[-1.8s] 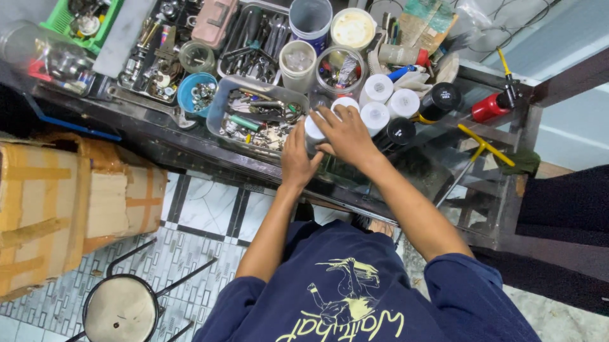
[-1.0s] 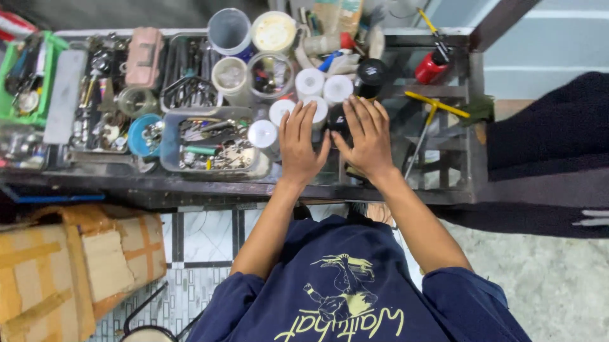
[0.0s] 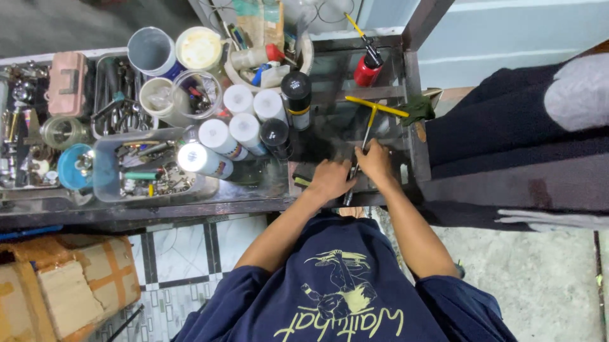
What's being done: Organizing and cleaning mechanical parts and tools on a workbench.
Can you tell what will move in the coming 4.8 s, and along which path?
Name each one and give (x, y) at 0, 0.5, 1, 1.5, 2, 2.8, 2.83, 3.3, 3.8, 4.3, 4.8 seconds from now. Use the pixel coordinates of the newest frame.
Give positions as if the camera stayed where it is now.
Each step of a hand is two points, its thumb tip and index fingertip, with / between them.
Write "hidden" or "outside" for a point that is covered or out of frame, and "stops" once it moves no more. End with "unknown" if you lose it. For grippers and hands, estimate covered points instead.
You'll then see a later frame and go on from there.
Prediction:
yellow T-handle wrench: (366, 136) (366, 133) (386, 95) (301, 64) (200, 85) (171, 56) (170, 51) (156, 45) (131, 37) (218, 74) (83, 109)
small chrome socket: (347, 199) hidden hidden hidden hidden (116, 211) (115, 207) (107, 192) (103, 180) (74, 229) (7, 215)
left hand: (355, 180)/(345, 168) (358, 189)/(347, 174) (360, 172)/(352, 168) (278, 166)/(283, 166) (188, 191)/(200, 190) (161, 194)/(154, 177) (161, 194)/(154, 177) (151, 178)/(161, 175) (115, 175)/(119, 169) (74, 224)/(85, 223) (13, 211)/(26, 206)
right hand: (356, 147)/(367, 148) (359, 139)/(366, 144) (373, 109)/(379, 116) (277, 90)/(266, 94) (142, 122)/(136, 130) (101, 84)/(100, 99) (99, 81)/(98, 95) (82, 70)/(81, 88) (34, 62)/(40, 80) (152, 39)/(147, 44) outside

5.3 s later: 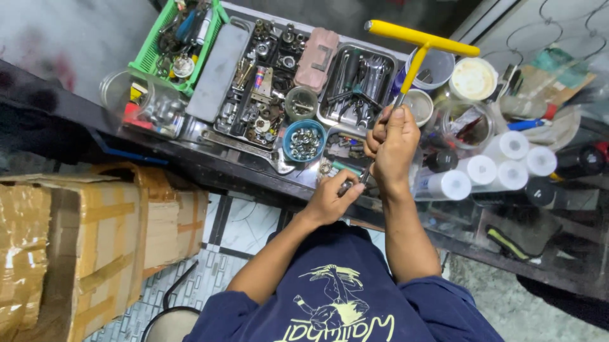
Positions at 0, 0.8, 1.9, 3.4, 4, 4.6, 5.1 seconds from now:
yellow T-handle wrench: (400, 100) (355, 58) (292, 72) (334, 106) (337, 120) (359, 88) (359, 103)
small chrome socket: (344, 187) (296, 165) (239, 148) (227, 90) (250, 87) hidden hidden
left hand: (361, 188)/(356, 184) (310, 169)/(307, 165) (247, 151)/(246, 149) (239, 92)/(241, 85) (260, 88)/(261, 85) (292, 123)/(293, 123) (344, 145)/(331, 154)
right hand: (402, 107)/(387, 121) (346, 51)/(332, 65) (272, 62)/(262, 72) (348, 101)/(349, 95) (362, 126)/(363, 117) (385, 58)/(381, 55) (364, 65)/(362, 70)

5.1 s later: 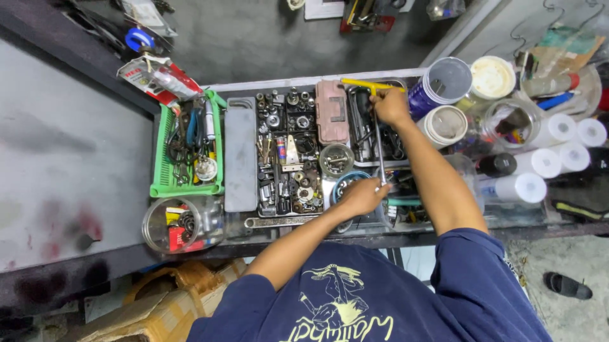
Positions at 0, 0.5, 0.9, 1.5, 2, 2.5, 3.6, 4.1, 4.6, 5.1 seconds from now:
yellow T-handle wrench: (378, 131) (385, 133) (381, 133) (372, 117) stops
small chrome socket: hidden hidden hidden (341, 166) (270, 171) (231, 138) (223, 113) (249, 97) (219, 97) (219, 108)
grey socket case lid: (241, 159) (241, 159) (241, 159) (241, 159) (241, 159) (223, 159) (227, 163) (241, 158) (248, 180) (247, 181)
left hand: (390, 185)/(378, 195) (398, 176)/(390, 183) (395, 181)/(385, 186) (348, 171)/(340, 147) (280, 173)/(265, 154) (241, 202)/(220, 197) (229, 210)/(209, 210) (235, 206)/(216, 204) (228, 225)/(211, 221) (229, 224)/(212, 222)
right hand: (370, 95)/(369, 100) (378, 97)/(381, 99) (375, 101)/(378, 99) (362, 134)/(360, 120) (276, 194)/(266, 171) (235, 148)/(228, 129) (231, 124)/(225, 102) (248, 107)/(249, 88) (224, 103)/(213, 87) (229, 112)/(220, 109)

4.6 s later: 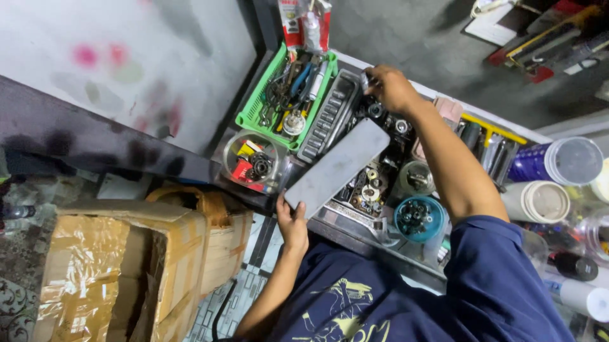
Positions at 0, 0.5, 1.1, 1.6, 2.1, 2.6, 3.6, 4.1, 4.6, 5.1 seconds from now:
small chrome socket: (366, 80) (343, 87) hidden hidden hidden hidden hidden hidden hidden hidden
grey socket case lid: (337, 169) (334, 169) (335, 168) (333, 164) (333, 150) (329, 135) (325, 126) (323, 124) (329, 118) (336, 133)
left hand: (303, 204)/(285, 190) (304, 204)/(284, 191) (305, 200)/(286, 188) (304, 200)/(286, 188) (310, 190)/(291, 179) (312, 173)/(298, 163) (311, 157)/(287, 163) (318, 166)/(297, 162) (321, 171)/(292, 164) (337, 183)/(325, 161)
right hand: (368, 89)/(367, 68) (351, 96)/(342, 88) (347, 96)/(338, 97) (355, 98)/(350, 87) (365, 116)/(373, 100) (350, 98)/(358, 77) (341, 105)/(351, 74) (341, 104)/(351, 79) (338, 109)/(339, 84) (340, 144)/(343, 119)

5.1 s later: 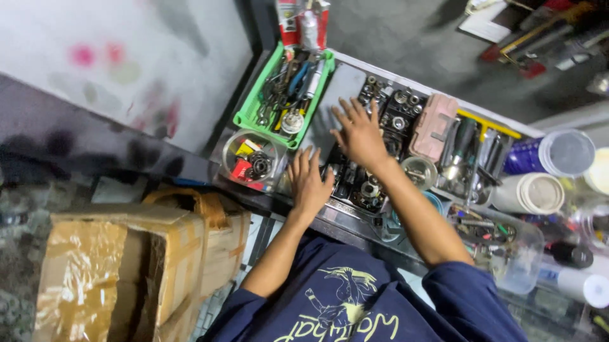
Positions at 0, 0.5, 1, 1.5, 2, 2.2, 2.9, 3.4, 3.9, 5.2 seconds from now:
left hand: (330, 171)/(318, 150) (359, 174)/(358, 150) (408, 204)/(414, 181) (495, 247)/(505, 224) (544, 280)/(554, 259) (547, 280)/(562, 260) (553, 288)/(571, 266) (606, 311)/outside outside outside
right hand: (333, 132)/(334, 107) (370, 179)/(385, 158) (419, 207)/(443, 190) (509, 255)/(534, 241) (561, 287)/(589, 275) (565, 288)/(591, 276) (577, 292)/(605, 282) outside outside outside

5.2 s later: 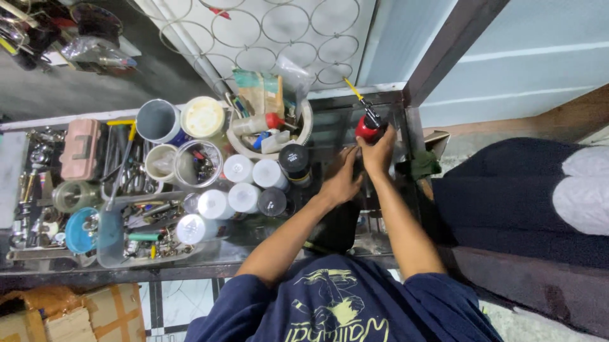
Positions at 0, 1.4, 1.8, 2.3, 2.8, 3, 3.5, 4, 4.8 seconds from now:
red oil can with yellow spout: (370, 128) (366, 141) (365, 145) (359, 170) (304, 220) (272, 240) (246, 235) (236, 236) (233, 230)
left hand: (361, 177)/(355, 146) (366, 157)/(354, 130) (361, 164)/(352, 140) (352, 190)/(342, 172) (301, 243)/(287, 216) (269, 260)/(253, 237) (240, 254)/(233, 240) (223, 267)/(205, 252) (213, 254)/(207, 248)
right hand: (357, 137)/(388, 121) (364, 157)/(372, 132) (352, 159)/(370, 138) (349, 184)/(361, 164) (295, 240)/(311, 215) (262, 257)/(278, 231) (234, 252)/(242, 230) (230, 251)/(230, 225) (227, 245)/(233, 223)

